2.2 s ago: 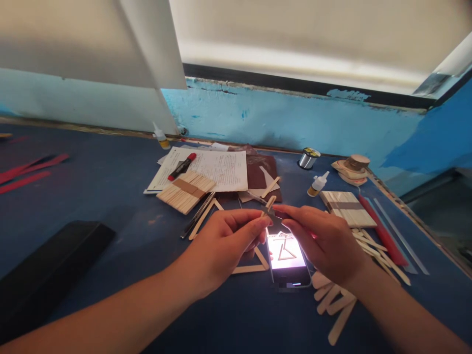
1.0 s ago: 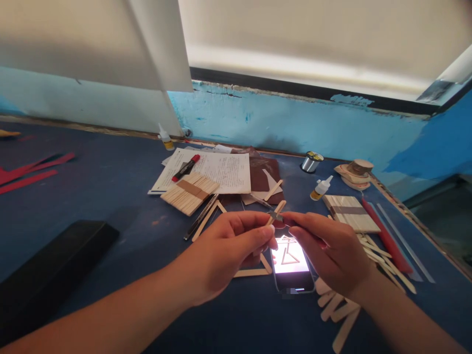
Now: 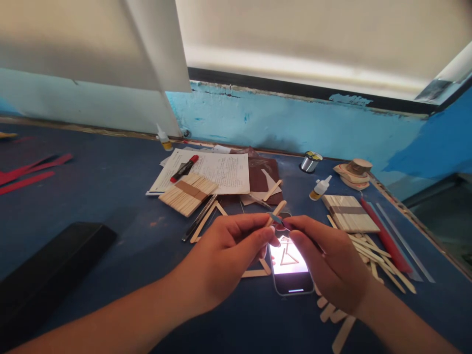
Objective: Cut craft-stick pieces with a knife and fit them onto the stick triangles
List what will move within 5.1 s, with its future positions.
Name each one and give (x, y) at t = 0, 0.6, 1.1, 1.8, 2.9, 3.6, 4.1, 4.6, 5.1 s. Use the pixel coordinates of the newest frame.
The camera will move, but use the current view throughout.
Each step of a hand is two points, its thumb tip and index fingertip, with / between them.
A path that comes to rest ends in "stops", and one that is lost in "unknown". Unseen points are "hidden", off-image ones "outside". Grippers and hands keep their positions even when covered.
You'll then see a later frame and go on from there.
craft knife with red handle: (285, 223) (284, 228) (295, 221) (297, 221) (281, 223) (281, 226) (281, 223) (281, 226) (283, 222)
left hand: (280, 229)/(287, 244) (278, 229)/(285, 246) (279, 232)/(283, 249) (279, 236)/(284, 249) (277, 228)/(281, 254) (279, 228)/(288, 249) (279, 226)/(283, 252) (282, 231)/(287, 259) (279, 228)/(285, 243)
right hand: (291, 236)/(278, 233) (288, 238)/(277, 238) (299, 230)/(292, 205) (299, 229)/(286, 203) (289, 238)/(275, 213) (288, 240)/(275, 215) (290, 235)/(278, 210) (288, 239)/(275, 214) (291, 236)/(277, 211)

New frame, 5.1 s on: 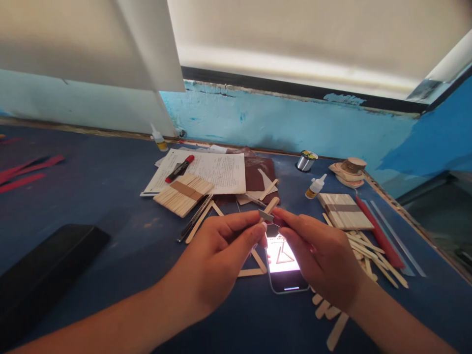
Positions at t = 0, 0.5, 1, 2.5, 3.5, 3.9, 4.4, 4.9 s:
wooden craft stick: (268, 209) (277, 225) (279, 231) (269, 219) (272, 220) (268, 214) (265, 211) (271, 218)
craft knife with red handle: (277, 221) (311, 210) (307, 213) (287, 220) (279, 233) (277, 225) (319, 197) (277, 232)
left hand: (273, 227)/(278, 241) (275, 241)/(286, 241) (286, 245)/(297, 240) (266, 225)/(266, 246) (268, 229)/(262, 253) (264, 222)/(251, 245) (259, 221)/(255, 243) (269, 229)/(266, 252)
right hand: (285, 234)/(272, 210) (291, 224)/(280, 214) (286, 226)/(281, 229) (290, 225)/(281, 234) (280, 239)/(282, 252) (278, 233)/(280, 243) (323, 201)/(322, 221) (279, 239)/(284, 253)

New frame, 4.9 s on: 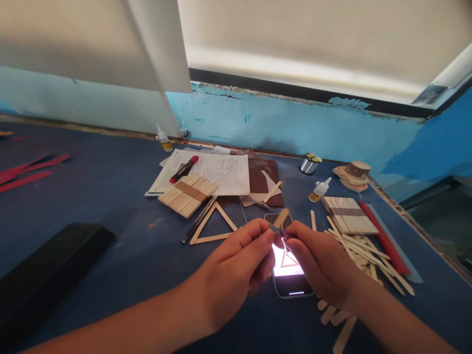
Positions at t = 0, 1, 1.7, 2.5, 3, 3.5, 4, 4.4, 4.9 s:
wooden craft stick: (280, 221) (284, 232) (277, 221) (265, 212) (276, 221) (272, 219) (277, 223) (281, 225) (277, 219)
craft knife with red handle: (284, 235) (295, 224) (283, 233) (302, 201) (283, 231) (284, 222) (291, 231) (286, 236) (283, 227)
left hand: (277, 232)/(275, 255) (284, 242)/(282, 268) (272, 231)/(275, 253) (259, 223)/(259, 237) (269, 231)/(271, 250) (266, 229)/(263, 246) (271, 230)/(269, 250) (274, 233)/(272, 256) (270, 230)/(268, 248)
right hand: (287, 242)/(291, 257) (283, 237)/(286, 257) (287, 242)/(273, 239) (306, 208)/(298, 206) (284, 240)/(283, 253) (291, 224)/(293, 236) (291, 239)/(297, 260) (286, 241)/(287, 260) (285, 234)/(298, 251)

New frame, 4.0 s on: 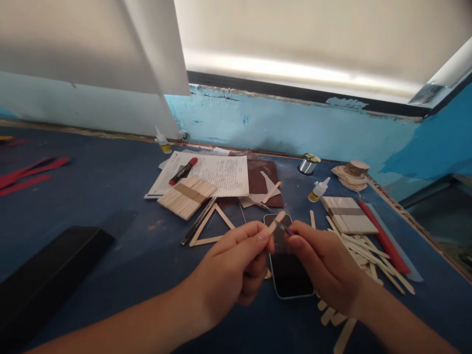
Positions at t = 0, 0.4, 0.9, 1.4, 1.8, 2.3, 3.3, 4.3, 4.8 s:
craft knife with red handle: (289, 231) (284, 236) (281, 228) (278, 223) (278, 223) (281, 225) (304, 209) (286, 239) (286, 236)
left hand: (269, 231)/(267, 251) (271, 234)/(270, 257) (268, 231)/(266, 249) (264, 226)/(262, 240) (264, 228)/(262, 242) (265, 229)/(263, 246) (271, 232)/(268, 256) (275, 239)/(282, 261) (273, 239)/(274, 264)
right hand: (288, 240)/(295, 261) (284, 241)/(285, 261) (283, 235)/(296, 251) (282, 229)/(294, 240) (282, 229)/(292, 240) (282, 232)/(292, 245) (302, 218)/(311, 236) (285, 246)/(291, 259) (286, 243)/(295, 254)

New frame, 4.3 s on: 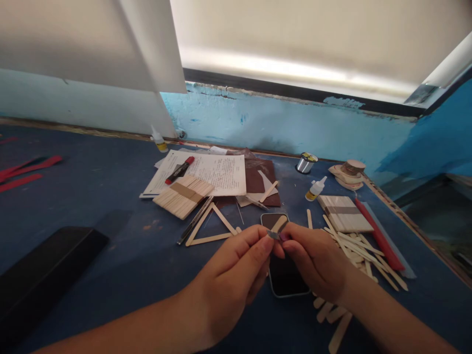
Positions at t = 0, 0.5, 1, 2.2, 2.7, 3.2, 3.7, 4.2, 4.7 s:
wooden craft stick: (277, 227) (276, 225) (275, 228) (274, 228) (272, 224) (265, 209) (279, 229) (278, 229) (272, 223)
craft knife with red handle: (282, 238) (282, 235) (282, 242) (280, 241) (282, 226) (323, 192) (284, 244) (283, 236) (282, 224)
left hand: (271, 238)/(278, 260) (270, 238)/(270, 263) (268, 241)/(268, 268) (267, 239)/(265, 264) (268, 233)/(261, 256) (261, 222)/(252, 253) (273, 241)/(269, 270) (272, 242)/(270, 271) (271, 231)/(263, 254)
right hand: (282, 245)/(288, 258) (282, 242)/(291, 253) (281, 249)/(287, 261) (278, 246)/(287, 260) (280, 232)/(286, 241) (325, 198)/(327, 221) (283, 253)/(292, 265) (282, 243)/(287, 251) (284, 230)/(290, 240)

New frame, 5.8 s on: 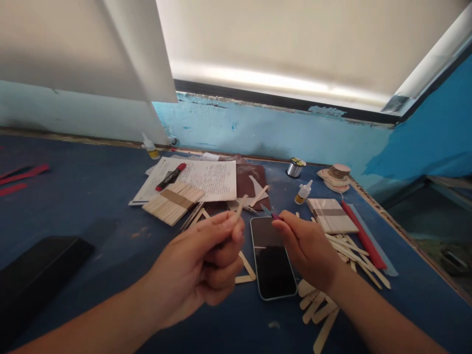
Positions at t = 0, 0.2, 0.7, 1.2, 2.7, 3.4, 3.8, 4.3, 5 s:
wooden craft stick: (240, 207) (249, 221) (257, 229) (253, 225) (259, 237) (252, 230) (256, 246) (255, 228) (257, 234)
craft knife with red handle: (274, 216) (273, 228) (264, 240) (268, 226) (268, 247) (267, 231) (299, 199) (281, 228) (265, 243)
left hand: (236, 218)/(230, 239) (249, 232)/(248, 255) (255, 240)/(253, 266) (251, 236)/(239, 258) (255, 247)/(250, 276) (251, 237)/(238, 263) (247, 247)/(234, 281) (255, 237)/(255, 261) (257, 243)/(245, 272)
right hand: (274, 225)/(284, 241) (272, 235)/(282, 250) (264, 245)/(272, 262) (266, 232)/(279, 243) (264, 254)/(275, 270) (265, 236)/(278, 248) (297, 200)/(300, 216) (277, 236)/(287, 254) (262, 249)/(272, 262)

